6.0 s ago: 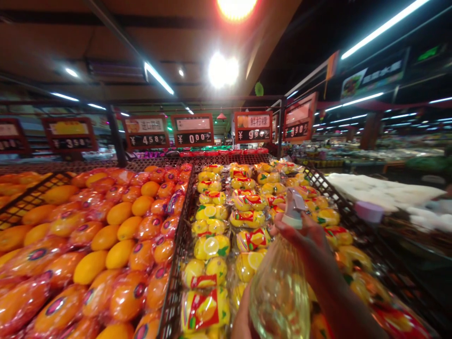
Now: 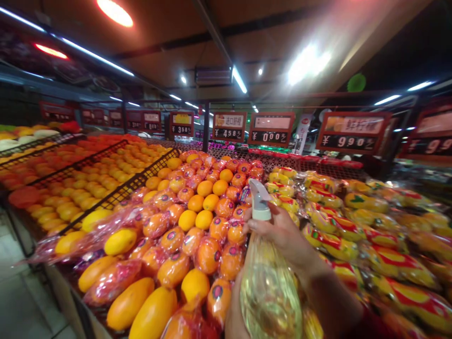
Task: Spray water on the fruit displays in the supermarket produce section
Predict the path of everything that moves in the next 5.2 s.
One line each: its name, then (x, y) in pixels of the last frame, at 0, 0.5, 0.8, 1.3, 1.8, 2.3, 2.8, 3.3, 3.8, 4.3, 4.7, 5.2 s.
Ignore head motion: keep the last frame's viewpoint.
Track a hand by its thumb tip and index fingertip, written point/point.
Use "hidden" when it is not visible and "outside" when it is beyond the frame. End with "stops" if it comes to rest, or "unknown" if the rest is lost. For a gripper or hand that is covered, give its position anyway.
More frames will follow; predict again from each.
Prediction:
clear yellowish spray bottle: (267, 268) (251, 254) (255, 253) (261, 257) (255, 253) (244, 247) (234, 248) (233, 256) (251, 256) (264, 260) (265, 260) (260, 258)
right hand: (247, 222)/(246, 209) (227, 220)/(229, 212) (233, 216)/(235, 209) (249, 207)/(250, 205) (236, 208)/(237, 199) (220, 208)/(223, 203) (206, 220)/(209, 207) (195, 236)/(206, 221) (226, 218)/(230, 208) (251, 208)/(253, 201) (252, 208)/(254, 200) (246, 209)/(250, 205)

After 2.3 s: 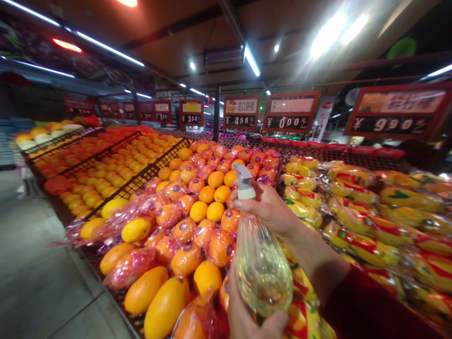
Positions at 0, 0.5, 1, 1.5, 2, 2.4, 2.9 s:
clear yellowish spray bottle: (259, 247) (249, 248) (247, 257) (270, 260) (284, 264) (285, 265) (280, 263)
left hand: (276, 307)/(238, 260) (276, 296)/(237, 261) (279, 311)/(236, 263) (293, 326)/(249, 255) (291, 331)/(254, 262) (285, 332)/(255, 262) (287, 329)/(251, 264)
right hand: (232, 204)/(236, 197) (216, 218)/(220, 202) (204, 237)/(216, 218) (240, 217)/(244, 203) (270, 204)/(271, 195) (271, 204)/(272, 195) (263, 205)/(268, 200)

